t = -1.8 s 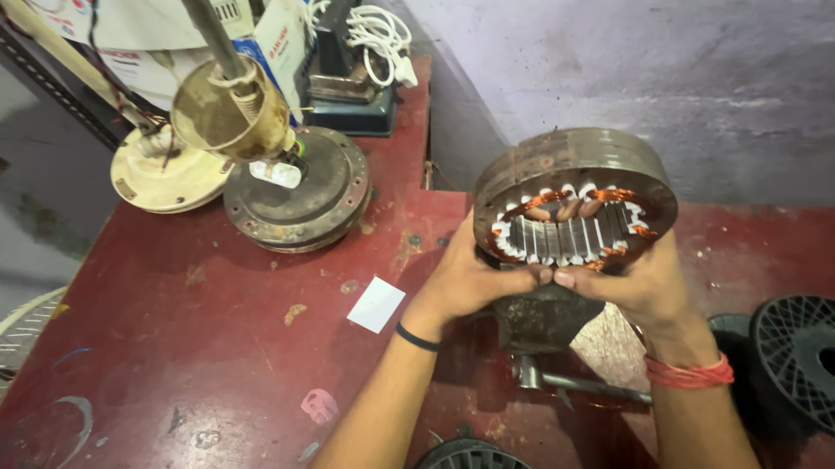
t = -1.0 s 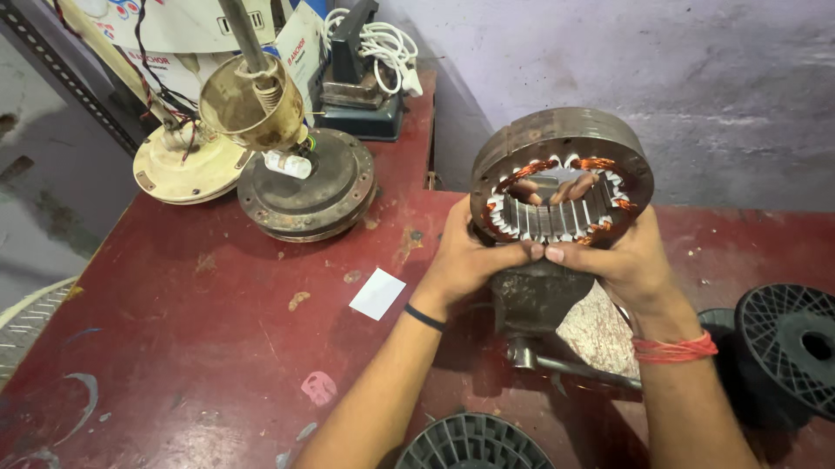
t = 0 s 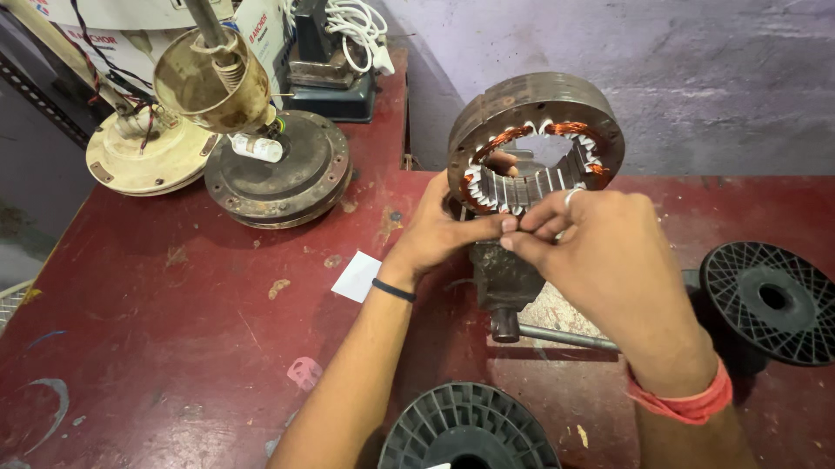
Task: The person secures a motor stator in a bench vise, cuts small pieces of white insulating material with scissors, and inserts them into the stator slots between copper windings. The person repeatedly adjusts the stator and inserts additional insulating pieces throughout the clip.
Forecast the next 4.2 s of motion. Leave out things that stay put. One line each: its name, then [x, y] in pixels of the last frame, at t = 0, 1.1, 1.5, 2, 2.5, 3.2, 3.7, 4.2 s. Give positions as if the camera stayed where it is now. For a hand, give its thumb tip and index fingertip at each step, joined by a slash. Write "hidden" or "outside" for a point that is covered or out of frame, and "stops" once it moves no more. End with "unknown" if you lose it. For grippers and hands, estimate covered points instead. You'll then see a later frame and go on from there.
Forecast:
thin wire strand: hidden hidden [516, 239] [514, 236] [512, 239] [510, 248] [523, 196] [486, 182]
left hand: [512, 228]/[509, 166] [505, 224]/[509, 177] [510, 228]/[511, 180] [510, 223]/[507, 173] [508, 225]/[509, 179] [520, 223]/[512, 179] [512, 230]/[512, 181] [495, 236]/[502, 170]
right hand: [507, 239]/[524, 224] [504, 231]/[521, 246] [503, 262]/[538, 275] [500, 259]/[528, 282] [495, 264]/[536, 290] [496, 287]/[532, 295] [540, 206]/[527, 198] [497, 182]/[496, 164]

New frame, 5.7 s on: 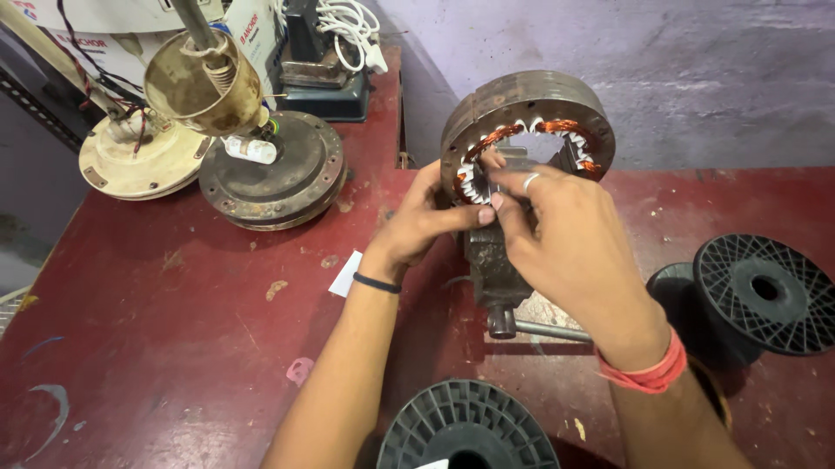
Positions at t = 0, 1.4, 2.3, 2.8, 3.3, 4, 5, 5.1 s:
thin wire strand: [492, 186] [498, 190] [512, 188] hidden hidden hidden hidden hidden
left hand: [490, 216]/[496, 163] [500, 216]/[498, 154] [478, 212]/[493, 157] [487, 220]/[494, 160] [481, 203]/[495, 161] [482, 199]/[496, 167] [492, 218]/[480, 133] [494, 219]/[490, 139]
right hand: [501, 197]/[492, 164] [517, 205]/[501, 186] [533, 196]/[526, 172] [502, 238]/[498, 201] [515, 225]/[512, 199] [499, 216]/[497, 201] stops

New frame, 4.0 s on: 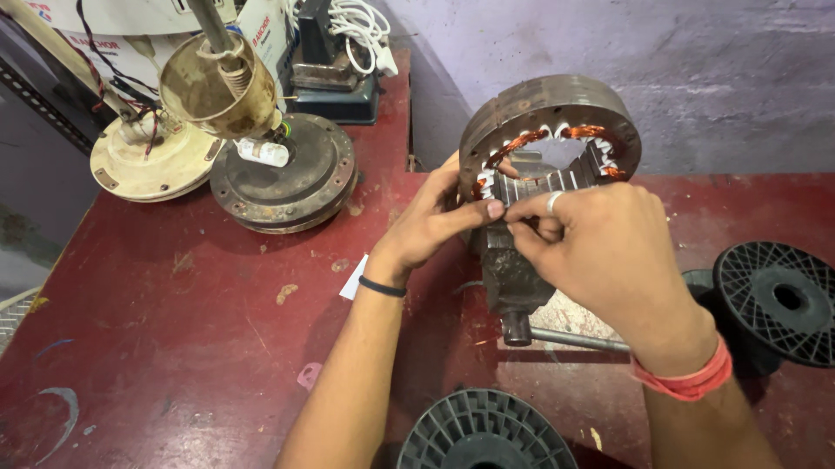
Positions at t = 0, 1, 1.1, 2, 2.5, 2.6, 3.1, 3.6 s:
motor stator with copper windings: [549, 149] [548, 160] [551, 163] [539, 177] [544, 182] [546, 183] [542, 178] [540, 179]
left hand: [498, 212]/[511, 180] [506, 231]/[495, 145] [508, 231]/[505, 152] [511, 240]/[507, 173] [510, 249]/[515, 191] [514, 252]/[521, 195] [513, 246]/[517, 191] [508, 242]/[499, 167]
right hand: [515, 229]/[513, 214] [520, 229]/[514, 225] [518, 225]/[515, 219] [545, 250]/[538, 264] [540, 271]/[536, 289] [532, 274]/[531, 291] [567, 264]/[605, 255] [535, 244]/[565, 156]

